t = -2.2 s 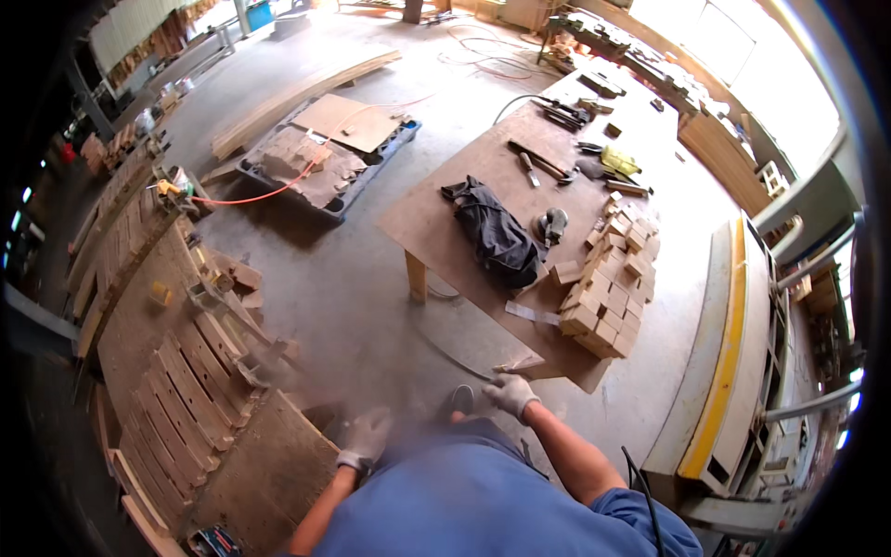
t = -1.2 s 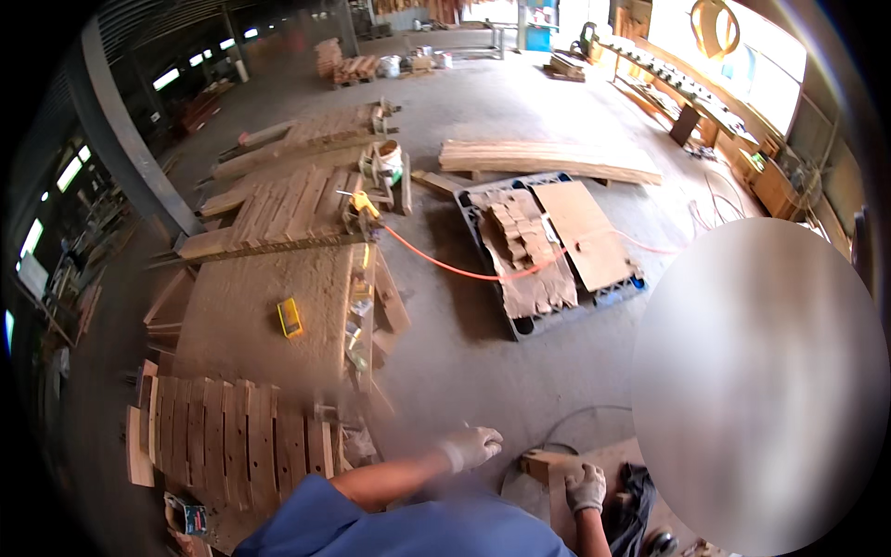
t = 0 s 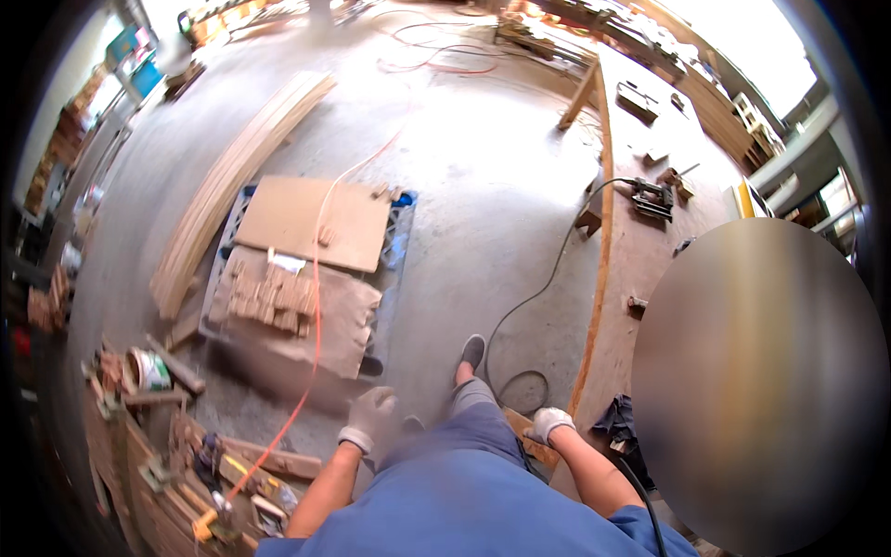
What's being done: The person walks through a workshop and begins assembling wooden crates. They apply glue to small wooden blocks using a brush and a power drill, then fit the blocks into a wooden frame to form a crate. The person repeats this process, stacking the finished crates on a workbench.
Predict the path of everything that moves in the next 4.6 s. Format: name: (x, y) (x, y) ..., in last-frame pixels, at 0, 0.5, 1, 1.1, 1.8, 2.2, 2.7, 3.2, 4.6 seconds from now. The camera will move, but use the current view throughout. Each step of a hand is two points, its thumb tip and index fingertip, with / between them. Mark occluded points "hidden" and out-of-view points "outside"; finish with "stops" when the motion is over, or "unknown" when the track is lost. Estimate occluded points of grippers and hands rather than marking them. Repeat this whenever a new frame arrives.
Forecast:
left hand: (391, 400)/(389, 391) (370, 335)/(370, 340) (400, 202)/(399, 206) (403, 169)/(402, 173) (512, 122)/(507, 127) (612, 120)/(612, 123) (657, 155)/(665, 161) (639, 158)/(646, 164) (668, 166)/(688, 175)
right hand: (525, 434)/(540, 427) (496, 247)/(502, 252) (533, 182)/(539, 194) (539, 171)/(543, 184) (602, 162)/(613, 169) (602, 158)/(611, 168) (620, 166)/(633, 187) (633, 175)/(646, 184) (650, 156)/(646, 166)

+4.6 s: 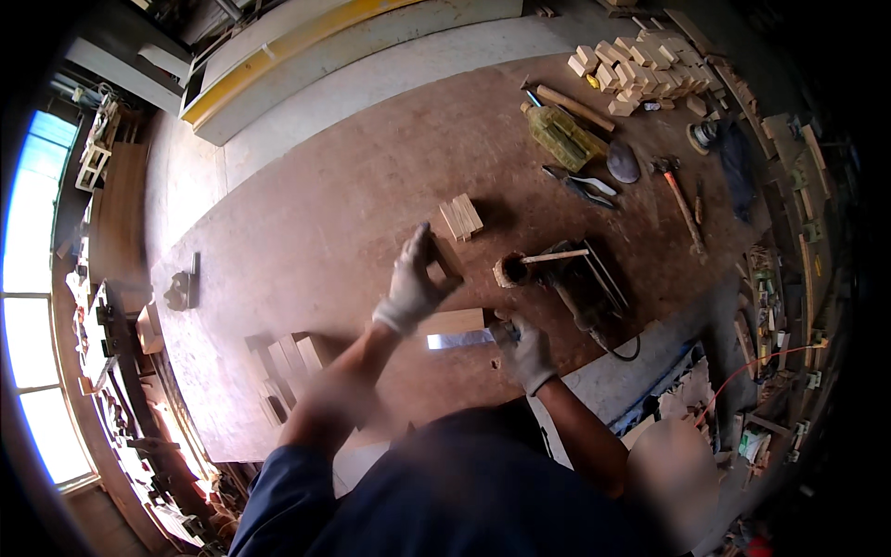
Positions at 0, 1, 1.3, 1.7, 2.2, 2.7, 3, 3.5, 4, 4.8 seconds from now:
long wooden slat with white tape strip: (448, 323) (405, 327) stops
small wooden block: (443, 258) (466, 305) (472, 303) (480, 295) (499, 272) (497, 274) (488, 275) (481, 279) (492, 283) (493, 292)
long wooden glue brush: (553, 256) (553, 256) (554, 264) (540, 276) (543, 270) (544, 265) (564, 273) (581, 279) (574, 295) (565, 307)
left hand: (458, 277)/(426, 225) (461, 306)/(470, 300) (466, 304)/(477, 299) (472, 296)/(484, 291) (500, 280)/(505, 273) (500, 281)/(504, 273) (487, 280)/(493, 272) (464, 278)/(485, 273) (473, 279)/(500, 277) (489, 303)/(505, 290)
right hand: (493, 327)/(499, 319) (532, 282)/(547, 270) (534, 261)/(533, 257) (526, 272)/(527, 271) (526, 270)/(526, 266) (515, 264)/(518, 263) (551, 265)/(546, 261) (588, 274)/(587, 269) (601, 288)/(592, 285) (584, 303)/(573, 297)

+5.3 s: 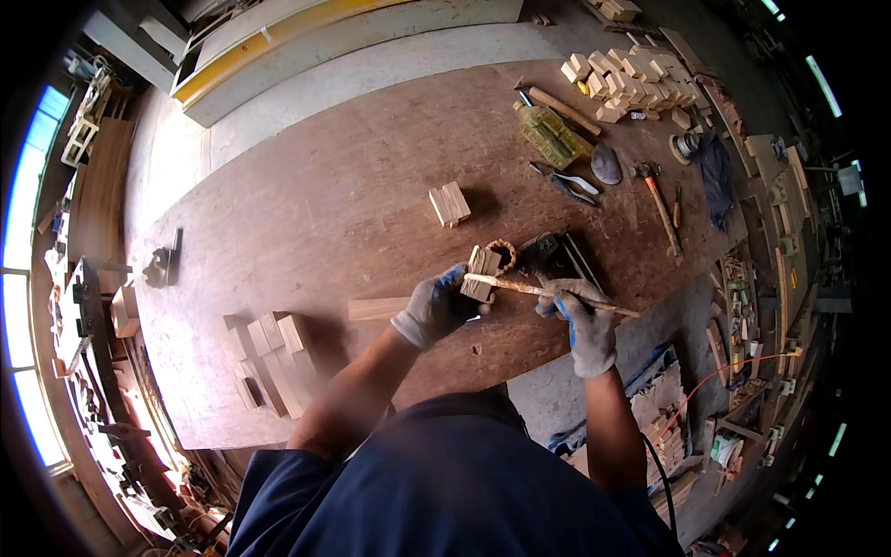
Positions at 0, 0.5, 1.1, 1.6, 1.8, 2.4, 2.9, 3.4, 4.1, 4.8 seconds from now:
small wooden block: (480, 273) (474, 275) (473, 277) (467, 273) (469, 270) (466, 264) (466, 264) (466, 263) (466, 263) (457, 259)
long wooden glue brush: (548, 294) (558, 291) (565, 274) (566, 285) (557, 296) (552, 296) (554, 294) (540, 308) (539, 301) (544, 322)
left hand: (461, 267)/(485, 271) (455, 267)/(482, 269) (452, 268)/(481, 270) (446, 266)/(476, 267) (449, 265)/(476, 265) (444, 260)/(472, 259) (445, 258)/(471, 258) (442, 257)/(470, 256) (441, 257)/(468, 258) (438, 257)/(463, 255)
right hand: (566, 291)/(552, 291) (578, 289)/(568, 283) (578, 273)/(568, 267) (581, 286)/(573, 279) (564, 302)/(560, 294) (559, 306)/(555, 300) (565, 300)/(557, 297) (547, 314)/(542, 308) (543, 311)/(534, 302) (553, 321)/(548, 317)

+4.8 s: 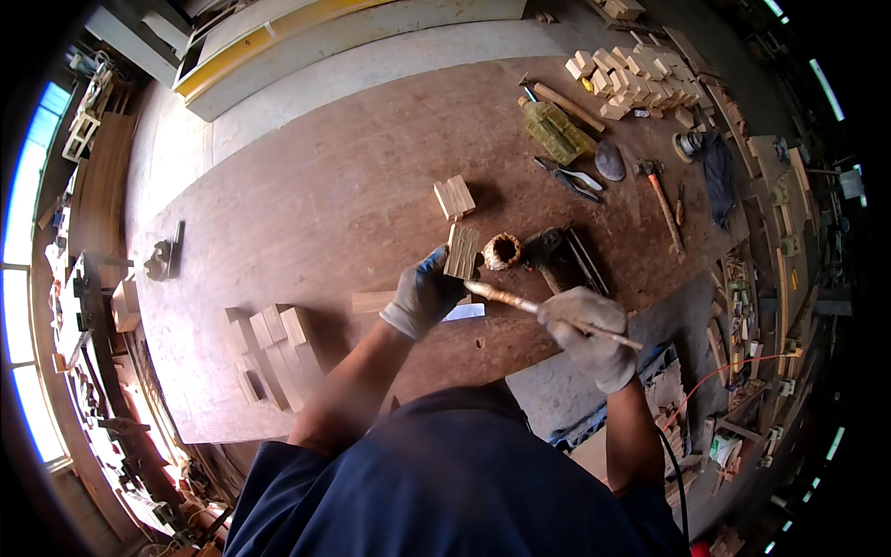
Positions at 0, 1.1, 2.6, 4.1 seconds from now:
long wooden slat with white tape strip: (383, 301) (383, 300) (473, 308) (465, 303)
small wooden block: (462, 252) (452, 291) (517, 342) (507, 343)
long wooden glue brush: (550, 315) (545, 229) stops
pneumatic nail gun: (562, 262) (562, 262) (562, 262) (578, 406)
left hand: (443, 250)/(468, 248) (439, 304)/(450, 277) (511, 349)/(520, 344) (501, 348)/(513, 336)
right hand: (559, 314)/(553, 309) (449, 346)/(457, 352) (476, 385)/(476, 386) (540, 415)/(544, 404)

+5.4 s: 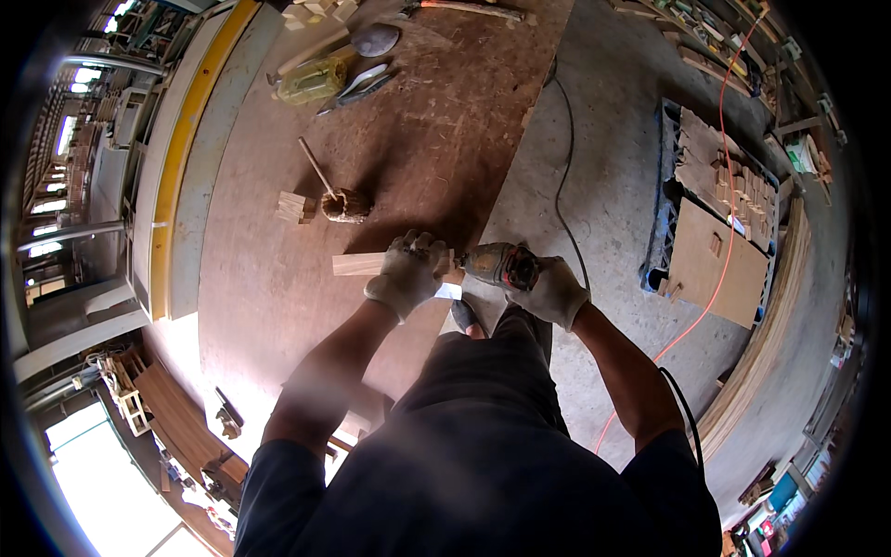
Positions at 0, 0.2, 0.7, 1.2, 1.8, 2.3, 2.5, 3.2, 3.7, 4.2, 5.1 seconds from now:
long wooden slat with white tape strip: (372, 265) (372, 265) (371, 265) (388, 262) (421, 247) (440, 240) (446, 237) (440, 240) (439, 241) (437, 241) (426, 245)
pneumatic nail gun: (501, 265) (501, 264) (505, 265) (516, 247) (383, 237) (376, 234) (368, 237) (344, 251) (346, 253) (342, 259) (369, 217)
left hand: (439, 268)/(441, 251) (439, 268)/(441, 251) (440, 267)/(442, 249) (457, 265)/(456, 255) (491, 242)/(489, 225) (510, 233)/(511, 214) (519, 237)/(521, 220) (507, 241)/(506, 222) (513, 243)/(510, 224) (511, 239)/(514, 231) (487, 253)/(487, 244)
right hand: (509, 291)/(512, 277) (509, 291)/(512, 276) (513, 290)/(515, 275) (524, 270)/(526, 253) (427, 250)/(439, 232) (418, 241)/(434, 227) (413, 243)/(431, 228) (397, 247)/(420, 239) (403, 246)/(423, 239) (404, 243)/(421, 235) (436, 216)/(459, 203)

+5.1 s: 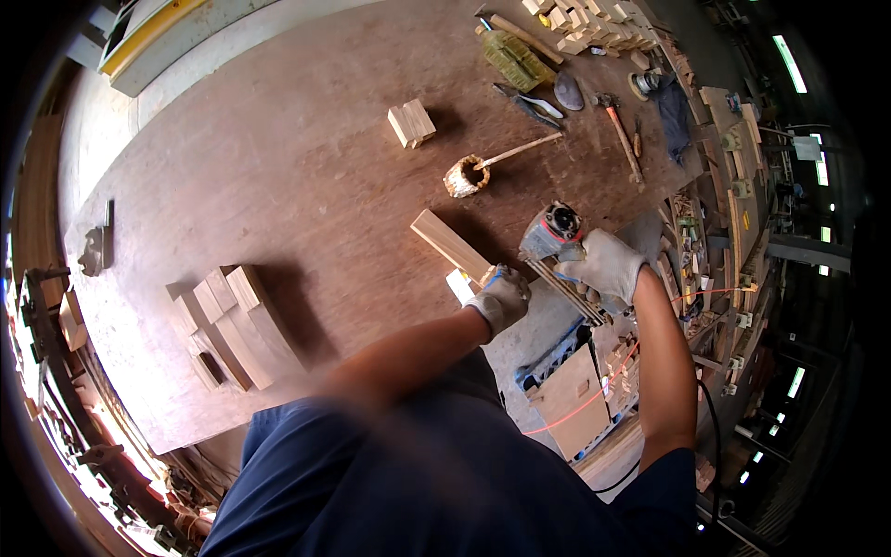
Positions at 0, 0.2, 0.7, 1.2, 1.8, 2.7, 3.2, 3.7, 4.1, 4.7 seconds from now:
long wooden slat with white tape strip: (458, 251) (452, 247) (392, 286) (315, 287) (306, 283) (302, 266) (295, 262) (293, 245) (291, 242) (290, 236)
small wooden block: hidden hidden hidden (301, 259) (286, 248) (270, 244) (268, 246) (270, 234) (270, 234) (270, 224)
pneumatic nail gun: (555, 241) (583, 227) (550, 189) (538, 203) (539, 224) (539, 224) (539, 224) (539, 224) (539, 224) hidden
light wooden slat with end block: (230, 337) (230, 337) (230, 337) (230, 337) (230, 337) (257, 322) (245, 326) (218, 325) (208, 325) (244, 337)
darker wooden slat with end block: (245, 329) (245, 329) (245, 329) (245, 329) (245, 329) (267, 312) (265, 311) (271, 301) (272, 303) (272, 289)
wooden slat with end block: (266, 324) (266, 324) (266, 324) (266, 324) (266, 324) (286, 301) (277, 298) (275, 287) (273, 289) (278, 278)
left hand: (505, 296)/(507, 290) (500, 291)/(501, 289) (446, 266)/(442, 250) (324, 284)/(285, 279) (340, 317)/(309, 315) (328, 344)/(283, 335) (300, 345)/(263, 341) (254, 347)/(207, 354) (243, 332)/(190, 345) (280, 345)/(220, 357)
right hand: (560, 269)/(569, 271) (575, 247)/(584, 246) (542, 207)/(549, 188) (535, 226)/(543, 190) (370, 320)/(368, 300) (325, 314)/(318, 255) (320, 332)/(309, 256) (317, 313)/(302, 240) (320, 309)/(304, 236) (321, 298)/(305, 226)

